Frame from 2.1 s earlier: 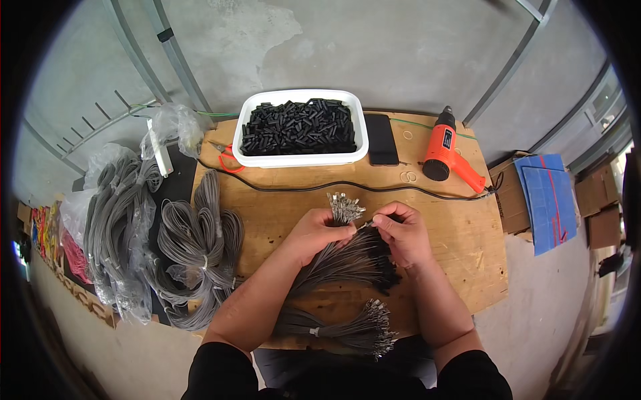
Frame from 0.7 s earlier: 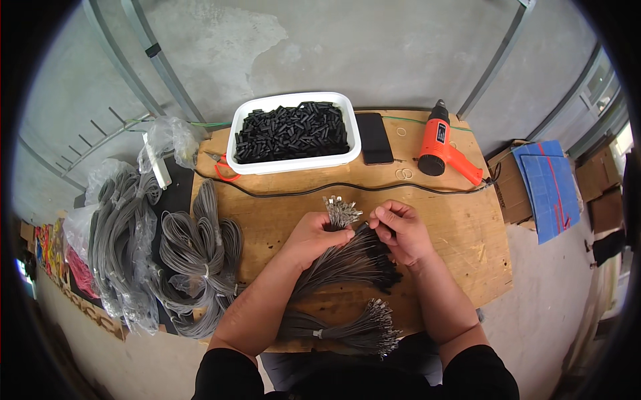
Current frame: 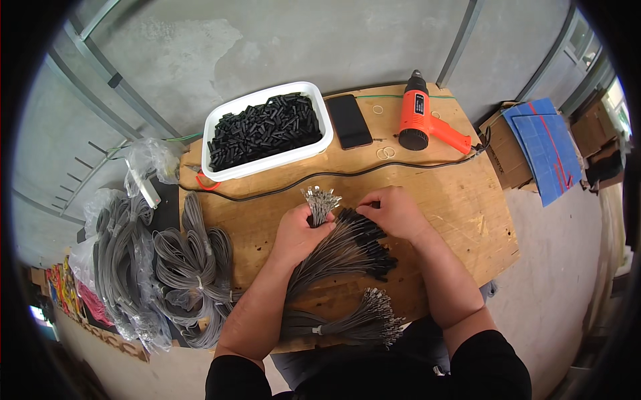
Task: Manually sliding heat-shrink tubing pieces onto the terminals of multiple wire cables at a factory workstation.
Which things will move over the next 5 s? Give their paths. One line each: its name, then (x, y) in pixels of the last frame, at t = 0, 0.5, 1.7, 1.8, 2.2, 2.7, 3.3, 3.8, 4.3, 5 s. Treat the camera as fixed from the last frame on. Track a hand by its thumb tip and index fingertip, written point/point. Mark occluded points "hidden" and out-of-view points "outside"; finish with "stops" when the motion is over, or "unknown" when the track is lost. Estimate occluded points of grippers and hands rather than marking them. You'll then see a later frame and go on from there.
bundle of grey wires with metal terminals: (319, 209) (325, 208) (332, 215) (332, 215) (332, 216) (331, 214) (321, 207) (322, 209) (323, 209) (318, 205)
handful of black heat-shrink tubing pieces: hidden hidden hidden hidden hidden hidden hidden hidden (371, 208) (396, 201)
right hand: (362, 211)/(364, 207) (358, 213)/(360, 209) (356, 224)/(355, 222) (356, 226)/(357, 223) (357, 229)/(356, 226) (363, 214)/(363, 215) (365, 202)/(365, 203) (350, 207)/(346, 203) (350, 210)/(350, 215) (387, 178)/(382, 169)

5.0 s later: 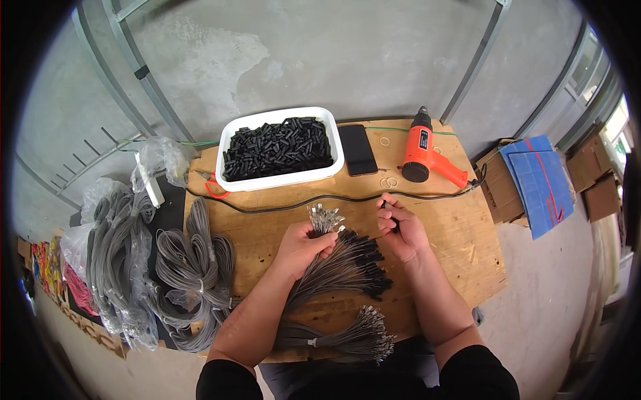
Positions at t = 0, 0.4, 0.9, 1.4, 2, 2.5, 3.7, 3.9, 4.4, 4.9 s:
black heat-shrink tubing piece: (384, 204) (361, 222) (353, 230) (354, 229) (353, 233) (356, 232) hidden hidden hidden hidden
handful of black heat-shrink tubing pieces: (396, 227) (379, 239) hidden hidden hidden (380, 243) (384, 237) (381, 235) (375, 229) (383, 229)
left hand: (335, 235)/(334, 235) (335, 235)/(335, 235) (338, 238)/(337, 237) (339, 240)/(338, 242) (342, 240)/(341, 242) (341, 240)/(340, 243) (340, 241)/(342, 236) (339, 242)/(341, 236) (342, 246)/(341, 242) (338, 239)/(338, 238)
right hand: (389, 205)/(386, 196) (367, 219)/(362, 216) (358, 231)/(355, 222) (359, 227)/(355, 219) (357, 229)/(356, 225) (366, 221)/(360, 224) (370, 216)/(365, 216) (362, 223)/(359, 218) (355, 230)/(354, 231) (378, 212)/(368, 209)

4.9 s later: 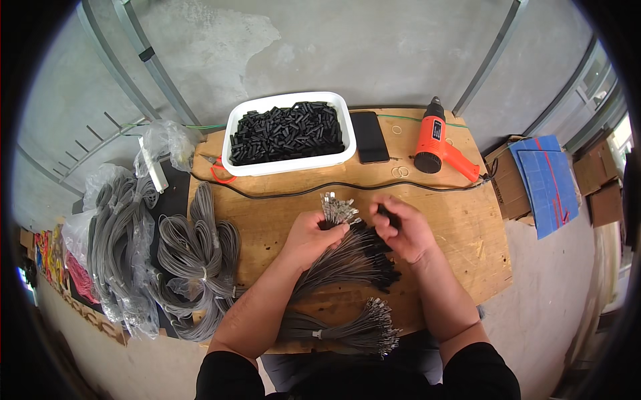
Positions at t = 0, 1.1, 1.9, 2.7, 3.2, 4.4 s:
black heat-shrink tubing piece: hidden hidden (392, 209) (374, 213) (362, 217) (362, 220)
right hand: (389, 202)/(379, 199) (397, 191)/(392, 198) (393, 196)/(377, 202) (382, 211)/(380, 208) (367, 221)/(368, 212) (367, 218)/(367, 213)

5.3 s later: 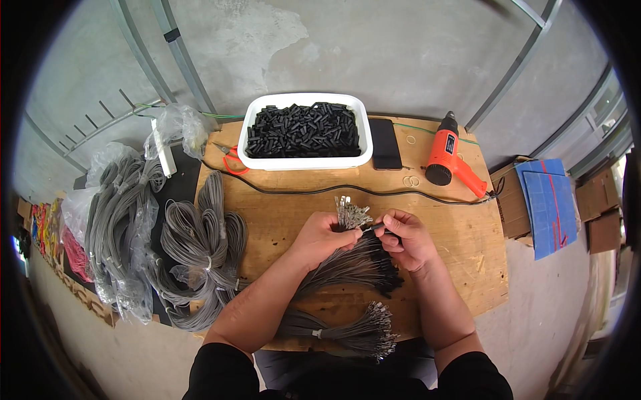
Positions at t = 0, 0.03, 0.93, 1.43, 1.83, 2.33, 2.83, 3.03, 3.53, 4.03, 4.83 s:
black heat-shrink tubing piece: hidden hidden hidden hidden hidden hidden hidden hidden (390, 209) (372, 221) (371, 222)
handful of black heat-shrink tubing pieces: (398, 240) (398, 240) (392, 242) (402, 234) (398, 223) (400, 226) (402, 230) (403, 228) (400, 230) hidden hidden
right hand: (388, 215)/(382, 221) (387, 216)/(381, 221) (382, 221)/(375, 223) (391, 213)/(387, 215) (380, 223)/(378, 217) (373, 230)/(371, 230) (398, 206)/(392, 204) (402, 204)/(392, 207) (395, 209)/(384, 201) (378, 222)/(377, 216) (377, 223)/(375, 215)

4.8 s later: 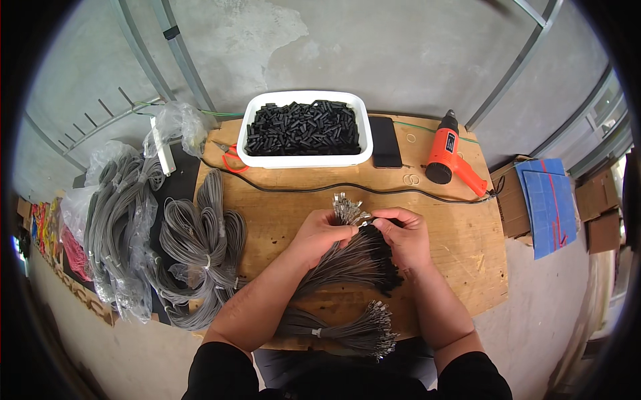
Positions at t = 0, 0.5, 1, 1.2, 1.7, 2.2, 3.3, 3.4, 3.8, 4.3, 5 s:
bundle of grey wires with metal terminals: (346, 214) (349, 216) (348, 216) (348, 217) (350, 217) (349, 217) (354, 222) (356, 224) (351, 218) stops
handful of black heat-shrink tubing pieces: hidden hidden (395, 237) (395, 240) (392, 241) (397, 238) (398, 221) (398, 222) (395, 225) (392, 226) hidden
left hand: (356, 229)/(354, 230) (359, 232)/(356, 232) (357, 231)/(354, 235) (356, 232)/(355, 234) (358, 233)/(358, 233) (358, 233)/(358, 231) (361, 235)/(361, 238) (363, 238)/(362, 241) (360, 233)/(362, 236) stops
right hand: (377, 221)/(375, 214) (375, 223)/(373, 218) (386, 213)/(378, 215) (384, 216)/(375, 218) (380, 219)/(372, 223) (385, 215)/(379, 217) (378, 221)/(378, 217) (378, 221)/(379, 217) (373, 227)/(374, 225) stops

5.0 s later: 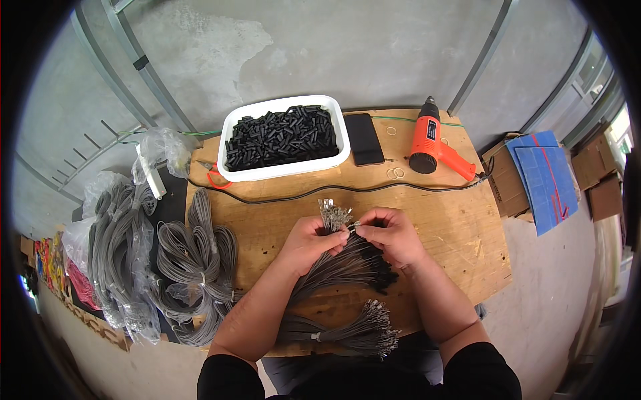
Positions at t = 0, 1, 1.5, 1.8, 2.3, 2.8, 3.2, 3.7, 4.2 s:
bundle of grey wires with metal terminals: (334, 220) (326, 215) (327, 215) (327, 214) (327, 214) (326, 213) (321, 215) stops
black heat-shrink tubing piece: hidden (385, 203) (381, 203) (378, 205) (364, 212) (370, 206) (403, 189) (444, 194) (444, 194)
handful of black heat-shrink tubing pieces: hidden (396, 220) (393, 221) (393, 224) (383, 234) hidden hidden hidden (406, 214)
left hand: (346, 235)/(347, 233) (340, 225)/(338, 226) (340, 225)/(337, 225) (339, 225)/(337, 225) (339, 223)/(338, 224) (340, 225)/(337, 224) stops
right hand: (360, 231)/(360, 228) (392, 195)/(385, 192) (388, 197)/(382, 195) (385, 202)/(379, 195) (374, 210)/(367, 206) (377, 207)/(375, 205) (401, 191)/(401, 191) (397, 198)/(394, 190) (400, 195)/(402, 187)

